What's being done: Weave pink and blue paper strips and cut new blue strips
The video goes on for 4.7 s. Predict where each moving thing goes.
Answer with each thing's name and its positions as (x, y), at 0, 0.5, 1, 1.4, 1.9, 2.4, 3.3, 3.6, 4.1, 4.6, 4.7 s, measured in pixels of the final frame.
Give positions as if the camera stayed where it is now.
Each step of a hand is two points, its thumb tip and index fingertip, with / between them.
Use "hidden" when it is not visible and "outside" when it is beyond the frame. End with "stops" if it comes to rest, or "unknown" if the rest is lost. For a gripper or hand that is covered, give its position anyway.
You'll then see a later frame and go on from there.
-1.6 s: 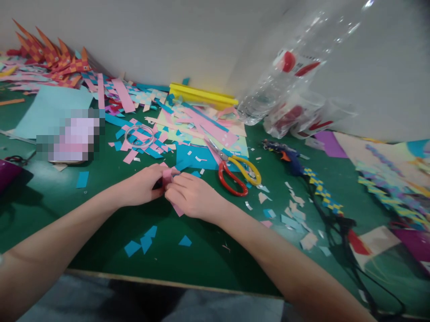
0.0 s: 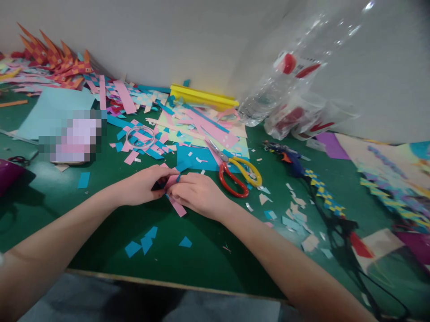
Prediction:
left hand: (166, 191)/(179, 180) (162, 192)/(178, 177) (165, 194)/(179, 176) (161, 195)/(167, 188) (161, 194)/(166, 189) (168, 193)/(175, 187) (169, 192)/(182, 177) (170, 193)/(182, 178) (168, 198)/(180, 179) (168, 188)/(177, 182) (169, 189)/(177, 182)
right hand: (173, 193)/(176, 197) (172, 192)/(172, 198) (171, 196)/(172, 199) (174, 191)/(178, 205) (175, 192)/(178, 199) (178, 191)/(179, 198) (203, 165)/(195, 168) (202, 163)/(191, 166) (195, 171)/(188, 170) (179, 195)/(175, 196) (178, 197)/(179, 199)

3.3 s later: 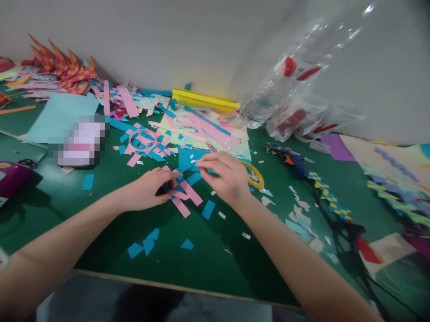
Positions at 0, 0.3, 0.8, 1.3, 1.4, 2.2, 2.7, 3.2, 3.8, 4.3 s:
left hand: (171, 194)/(184, 179) (172, 195)/(184, 180) (170, 200)/(182, 181) (170, 190)/(179, 184) (171, 191)/(179, 184) (178, 203)/(182, 181) (175, 213)/(182, 179) (178, 191)/(184, 175) (176, 195)/(170, 172) (173, 192)/(180, 168)
right hand: (204, 167)/(197, 170) (203, 165)/(193, 168) (197, 173)/(190, 172) (180, 197)/(177, 198) (180, 199)/(181, 201) (185, 198)/(190, 204) (180, 202)/(174, 198) (198, 181)/(196, 191) (203, 171)/(195, 176) (201, 172)/(199, 162)

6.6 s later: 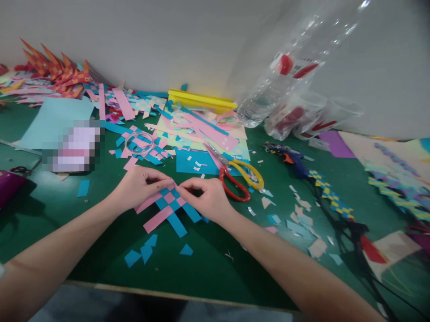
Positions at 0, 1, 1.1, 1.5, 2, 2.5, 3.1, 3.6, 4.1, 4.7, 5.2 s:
pink and blue woven paper piece: (169, 202) (178, 181) (179, 178) (183, 174) (175, 190) (174, 183) (165, 235) (171, 234) (163, 216) (174, 167) (167, 175)
left hand: (174, 183)/(174, 184) (150, 148)/(157, 160) (150, 148)/(161, 162) (163, 163)/(170, 168) (174, 185)/(174, 180) (170, 178)/(169, 178) (163, 216)/(163, 218) (170, 216)/(164, 229) (171, 188)/(183, 173) (165, 169)/(161, 164) (169, 174)/(166, 171)
right hand: (178, 190)/(179, 197) (193, 171)/(191, 178) (196, 167)/(193, 174) (196, 164)/(193, 170) (185, 177)/(185, 183) (183, 179)/(184, 184) (182, 178)/(176, 187) (184, 209)/(167, 177) (180, 211)/(169, 180) (189, 173)/(196, 163) (180, 179)/(179, 180)

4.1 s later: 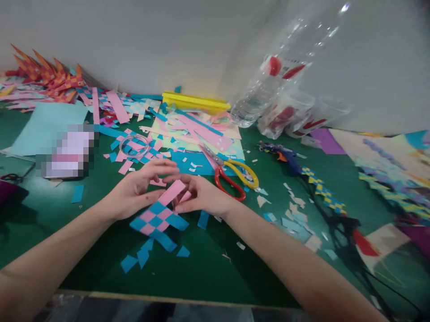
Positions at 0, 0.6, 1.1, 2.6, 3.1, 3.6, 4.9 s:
pink and blue woven paper piece: (159, 219) (169, 170) (162, 178) (158, 172) (149, 159) (143, 156) (162, 174)
scissors with red and yellow handles: (227, 170) (227, 170) (227, 170) (224, 170) (229, 159) (216, 178) (197, 193)
left hand: (166, 191)/(177, 175) (160, 172)/(156, 167) (164, 177)/(162, 174) (161, 175)/(157, 170) (148, 161)/(144, 159) (147, 162)/(141, 159) (165, 177)/(166, 170)
right hand: (176, 214)/(165, 183) (184, 175)/(191, 165) (175, 182)/(174, 183) (220, 174)/(232, 166) (225, 169)/(238, 155) (203, 181)/(208, 165) (190, 199)/(195, 173)

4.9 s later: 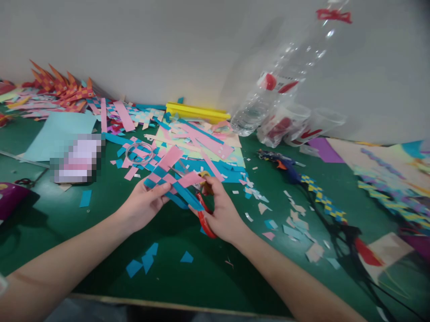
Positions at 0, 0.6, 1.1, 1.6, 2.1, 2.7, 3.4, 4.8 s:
pink and blue woven paper piece: (168, 180) (176, 186) (176, 188) (172, 182) (153, 164) (159, 171) stops
scissors with red and yellow handles: (200, 199) (202, 202) (203, 205) (205, 194) (207, 188) (203, 194) (205, 193) (200, 194)
left hand: (171, 184)/(171, 177) (179, 192)/(178, 187) (180, 194)/(180, 187) (174, 187)/(171, 184) (157, 170)/(156, 164) (164, 176)/(162, 172) (164, 175)/(161, 172) (161, 175)/(158, 174)
right hand: (193, 204)/(198, 179) (194, 206)/(196, 189) (193, 209)/(195, 193) (197, 205)/(204, 193) (197, 197)/(204, 177) (194, 204)/(198, 190) (195, 206)/(203, 197) (193, 208)/(198, 197)

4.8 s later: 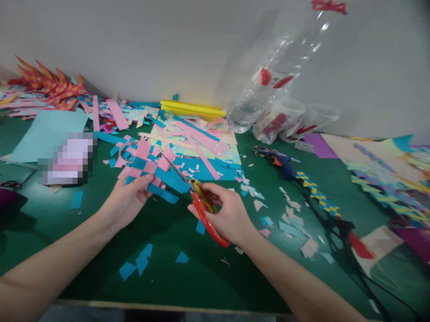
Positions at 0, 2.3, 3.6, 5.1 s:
pink and blue woven paper piece: (149, 168) (156, 172) (144, 165) (160, 175)
scissors with red and yellow handles: (196, 193) (196, 212) (198, 203) (197, 210)
left hand: (154, 175)/(151, 173) (157, 179)/(150, 177) (147, 166)/(146, 164) (154, 172)/(150, 181)
right hand: (188, 207)/(193, 196) (194, 227)/(194, 214) (195, 221)/(192, 193) (197, 228)/(192, 204)

